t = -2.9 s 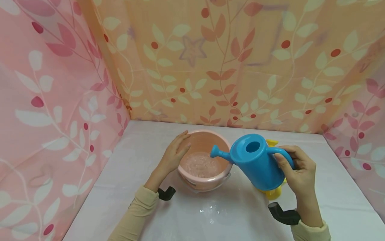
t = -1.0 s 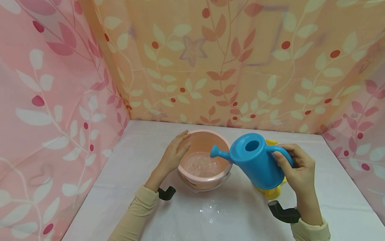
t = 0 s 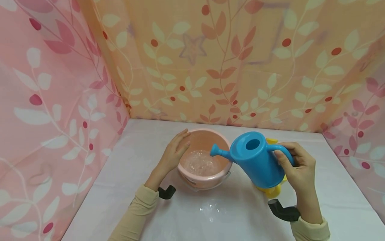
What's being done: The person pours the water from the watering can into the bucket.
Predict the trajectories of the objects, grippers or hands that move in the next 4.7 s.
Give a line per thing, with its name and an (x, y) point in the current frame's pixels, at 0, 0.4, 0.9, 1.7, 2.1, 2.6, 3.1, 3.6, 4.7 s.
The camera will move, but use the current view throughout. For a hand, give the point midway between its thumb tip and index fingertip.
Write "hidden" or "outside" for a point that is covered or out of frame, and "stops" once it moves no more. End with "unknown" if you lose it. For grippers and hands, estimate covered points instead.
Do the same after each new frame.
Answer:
right hand: (278, 148) (277, 148) (275, 147) (274, 147) (273, 147) (273, 147) (272, 145) stops

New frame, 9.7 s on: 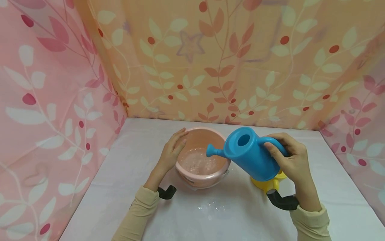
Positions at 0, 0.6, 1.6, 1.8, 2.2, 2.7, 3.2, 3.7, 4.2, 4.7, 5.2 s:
blue watering can: (253, 154) (253, 153) (252, 153) (251, 153) (250, 153) (249, 151) (248, 151) (247, 151) (246, 150) stops
right hand: (267, 142) (267, 141) (266, 140) (265, 139) (263, 139) (260, 138) (257, 137) (255, 137) (252, 136) stops

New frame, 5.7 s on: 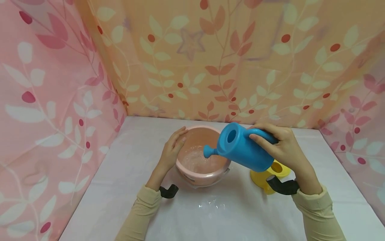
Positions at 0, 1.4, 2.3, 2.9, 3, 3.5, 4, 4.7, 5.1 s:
blue watering can: (246, 147) (242, 147) (239, 146) (236, 145) (237, 145) (236, 145) (240, 145) (250, 149) (255, 154)
right hand: (251, 134) (244, 136) (240, 136) (239, 136) (239, 136) (238, 136) (248, 134) (267, 142) (276, 146)

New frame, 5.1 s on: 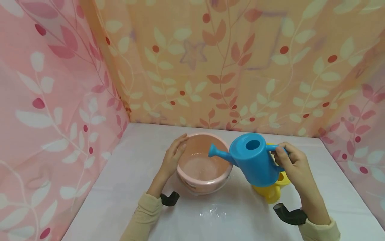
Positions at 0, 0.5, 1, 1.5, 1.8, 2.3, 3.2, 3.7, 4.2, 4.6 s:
blue watering can: (255, 160) (260, 160) (267, 158) (281, 150) (289, 145) (299, 141) (306, 143) (307, 145) (306, 147) (304, 148)
right hand: (276, 153) (284, 155) (293, 157) (307, 155) (313, 152) (321, 151) (324, 151) (325, 152) (324, 153) (322, 154)

